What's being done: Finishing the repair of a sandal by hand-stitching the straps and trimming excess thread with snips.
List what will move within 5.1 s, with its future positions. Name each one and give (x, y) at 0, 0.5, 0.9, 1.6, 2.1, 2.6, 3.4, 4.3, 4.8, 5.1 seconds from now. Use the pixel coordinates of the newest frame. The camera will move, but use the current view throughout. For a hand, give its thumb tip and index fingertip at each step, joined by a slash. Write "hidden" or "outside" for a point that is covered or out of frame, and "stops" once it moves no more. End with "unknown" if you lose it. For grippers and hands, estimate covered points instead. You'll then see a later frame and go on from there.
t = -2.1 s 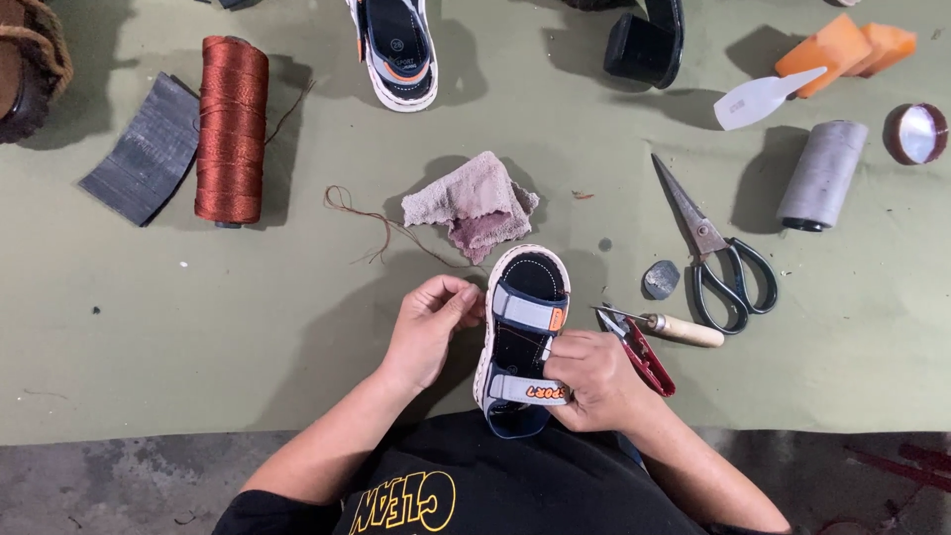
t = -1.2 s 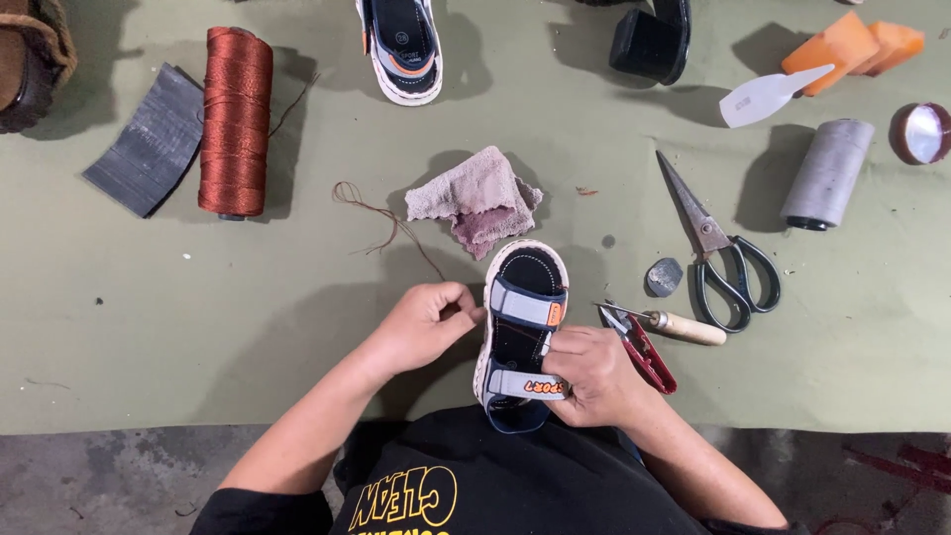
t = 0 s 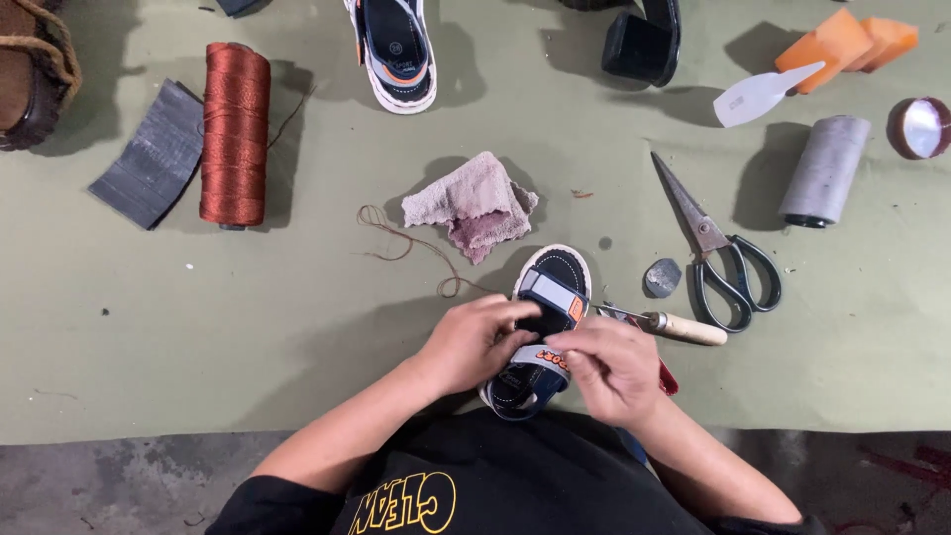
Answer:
wooden-handled stitching awl: (667, 325) (667, 325) (673, 318) (590, 334) (598, 340) (517, 323) (566, 337) (560, 344) (543, 348) (560, 333)
left hand: (527, 332)/(542, 308) (453, 336)/(455, 348) (405, 298)/(396, 279) (514, 328)/(492, 332) (510, 339)/(481, 359) (500, 345)/(500, 355) (504, 322)/(501, 326) (478, 273)/(484, 292) (461, 276)/(469, 292) (460, 295)/(463, 308)
right hand: (567, 348)/(543, 341) (651, 320)/(660, 297) (668, 335)/(676, 313) (597, 359)/(584, 326) (597, 371)/(588, 354) (518, 351)/(515, 342) (532, 357)/(541, 358) (535, 360)/(544, 361) (532, 358)/(539, 364) (534, 349)/(540, 352)

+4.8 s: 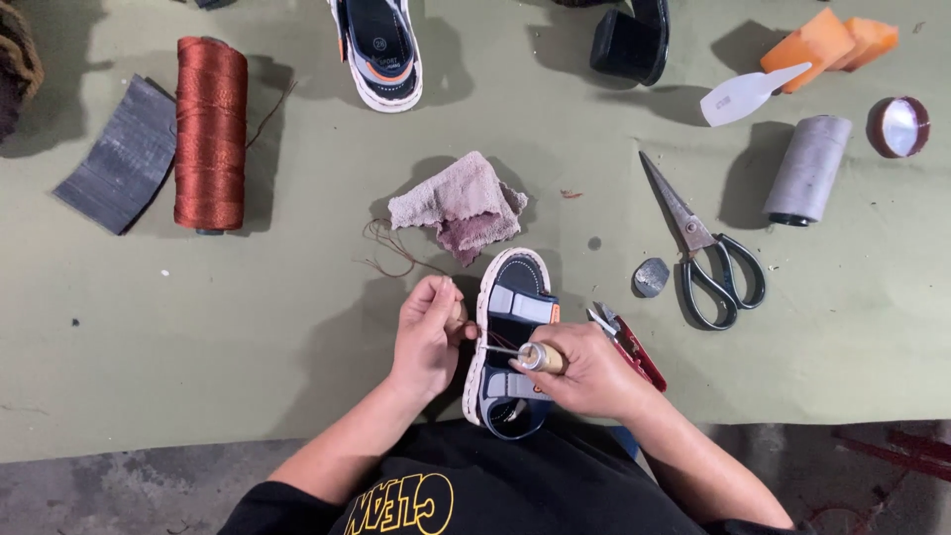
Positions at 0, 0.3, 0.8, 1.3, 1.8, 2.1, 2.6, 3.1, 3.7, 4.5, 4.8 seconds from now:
navy and white child's sandal: (511, 342) (510, 341) (507, 338) (513, 336) (510, 331) (510, 331) (510, 331) (511, 331) (508, 330) (503, 328) (500, 326)
wooden-handled stitching awl: (533, 355) (551, 340) (544, 336) (538, 333) (561, 327) (566, 340) (564, 335) (559, 331) (539, 327) (530, 329) (519, 327)
length of brown thread: (404, 256) (404, 260) (369, 285) (365, 256) stops
left hand: (448, 281)/(457, 297) (448, 301)/(451, 313) (342, 281)/(340, 289) (501, 343)/(504, 343) (440, 322)/(449, 333) (448, 328)/(442, 336) (446, 322)/(441, 309) (483, 335)/(473, 332) (484, 350)/(477, 320) (465, 361)/(473, 325) (462, 361)/(474, 334)
right hand: (522, 364)/(529, 369) (523, 354)/(529, 356) (517, 350)/(521, 351) (507, 348)/(514, 348) (553, 342)/(567, 309) (573, 355)/(570, 331) (567, 348)/(555, 325) (565, 344)/(558, 315) (557, 353)/(525, 321) (537, 344)/(512, 318) (523, 342)/(503, 316)

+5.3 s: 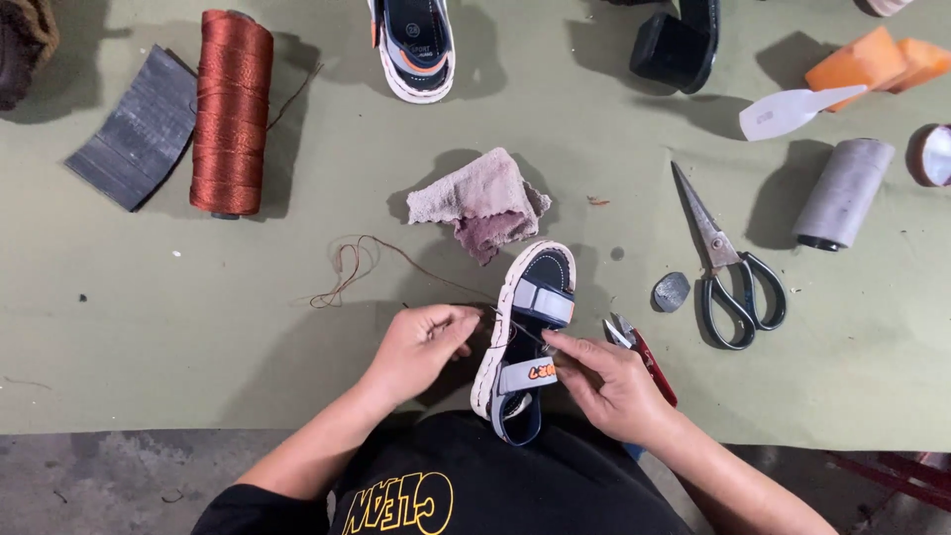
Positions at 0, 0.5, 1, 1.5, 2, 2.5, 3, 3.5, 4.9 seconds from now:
navy and white child's sandal: (523, 340) (520, 340) (518, 343) (520, 342) (520, 342) (513, 347) (512, 347) (511, 349) (508, 376)
wooden-handled stitching awl: (560, 354) (555, 354) (555, 355) (557, 356) (558, 358) (548, 363) (547, 363) (547, 368) (542, 407)
length of brown thread: (395, 253) (388, 252) (386, 250) (385, 248) (389, 246) (384, 256) (384, 256) (387, 266) (394, 288)
left hand: (475, 322)/(469, 343) (484, 303)/(484, 298) (492, 293)/(489, 287) (475, 288)/(475, 285) (434, 301)/(390, 264) (502, 342)/(466, 272) (509, 340)/(503, 324) (470, 317)/(478, 322) (502, 388)/(516, 353)
right hand: (562, 369)/(547, 334) (559, 369)/(540, 337) (558, 370)/(539, 338) (561, 371)/(543, 340) (560, 372)/(545, 337) (551, 378)/(537, 342) (549, 378)/(538, 343) (549, 382)/(538, 347) (557, 422)/(534, 382)

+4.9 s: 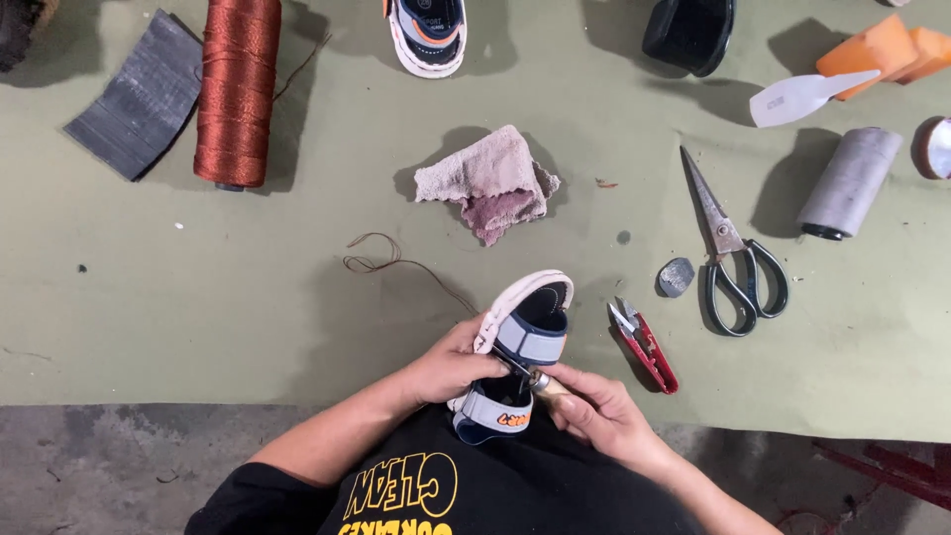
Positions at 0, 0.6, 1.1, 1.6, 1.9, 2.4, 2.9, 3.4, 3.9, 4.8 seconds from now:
navy and white child's sandal: (514, 357) (497, 317) (486, 308) (488, 307) (486, 308) (484, 309) (484, 309) (481, 308) (478, 311) (463, 313)
wooden-handled stitching awl: (548, 388) (563, 370) (550, 347) (548, 345) (544, 343) (562, 348) (604, 337) (649, 282) stops
length of brown thread: (404, 263) (423, 280) (387, 271) (390, 269) (389, 270) (387, 271) (457, 273) (455, 274) (450, 271) (451, 280)
left hand: (508, 368)/(522, 335) (481, 318)/(486, 286) (471, 309)/(456, 299) (483, 286)/(475, 290) (481, 292)/(472, 295) (481, 301)/(465, 311) (456, 281)/(466, 282) (443, 271)/(473, 262) (452, 266)/(472, 261) (458, 269)/(473, 261)
right hand: (562, 402)/(540, 363) (571, 384)/(564, 352) (555, 361)/(548, 326) (550, 359)/(543, 322) (549, 356)/(542, 319) (565, 363)/(552, 326) (599, 358)/(589, 321) (492, 306)/(477, 314) (474, 303)/(480, 312) (469, 297)/(473, 302)

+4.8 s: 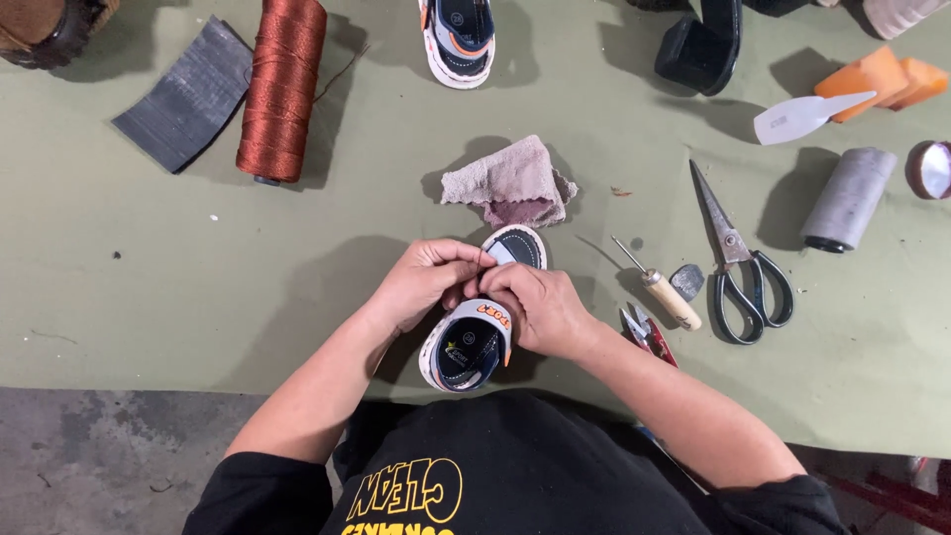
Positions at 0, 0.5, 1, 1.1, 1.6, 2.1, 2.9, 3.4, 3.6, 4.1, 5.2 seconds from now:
navy and white child's sandal: (484, 309) (485, 308) (481, 305) (481, 305) (545, 320) (556, 321) (554, 317) (554, 317) (560, 314) (565, 319) (579, 325)
length of brown thread: (480, 270) (479, 265) (478, 260) (478, 260) (435, 289) (445, 290) (539, 284) (552, 282) (540, 292) (547, 309) (467, 255)
left hand: (481, 267)/(494, 260) (476, 264)/(491, 256) (475, 259)/(490, 252) (474, 259)/(488, 251) (536, 299)/(546, 283) (555, 306)/(554, 286) (532, 284)/(531, 280) (554, 276)/(553, 266) (511, 291)/(526, 265) (524, 292)/(519, 299) (530, 301)/(535, 275)
right hand: (492, 292)/(495, 297) (503, 307)/(483, 306) (493, 290)/(491, 304) (492, 286)/(490, 299) (570, 253)/(566, 265) (570, 280)/(566, 293) (557, 293)/(552, 289) (564, 290)/(562, 302) (563, 315)/(561, 325) (579, 334)/(576, 340) (568, 343)/(564, 349)

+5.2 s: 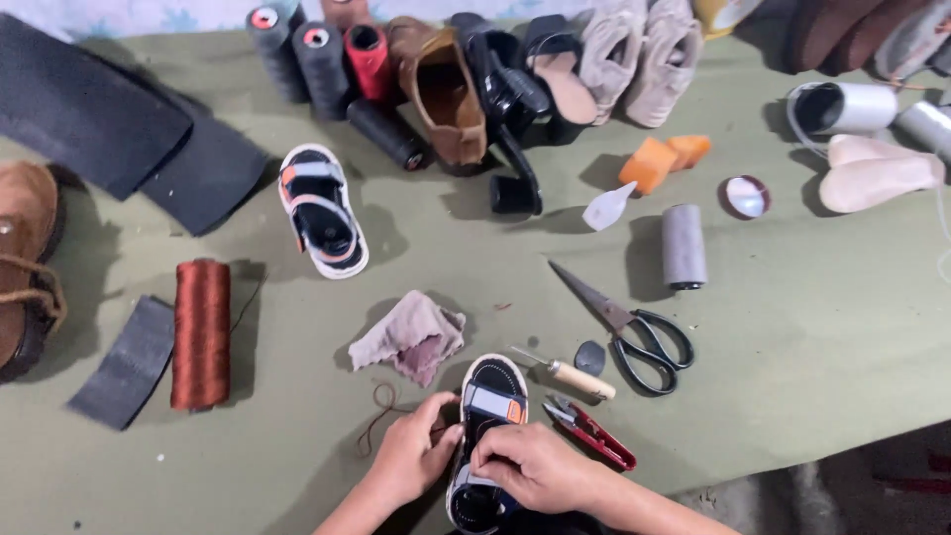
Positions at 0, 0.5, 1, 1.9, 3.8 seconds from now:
navy and white child's sandal: (487, 443) (486, 442) (472, 446) (482, 441) (476, 428)
wooden-handled stitching awl: (568, 374) (568, 374) (568, 374) (568, 374) (583, 347)
length of brown thread: (380, 413) (373, 429) (387, 418) (413, 399) (386, 412)
left hand: (457, 430)/(457, 404) (432, 396)/(438, 408) (442, 385)/(437, 407) (415, 402)/(407, 403) (462, 435)/(465, 433)
right hand: (478, 465)/(478, 471) (481, 460)/(480, 465) (490, 468)/(488, 478) (480, 452)/(477, 460) (580, 372)/(576, 344)

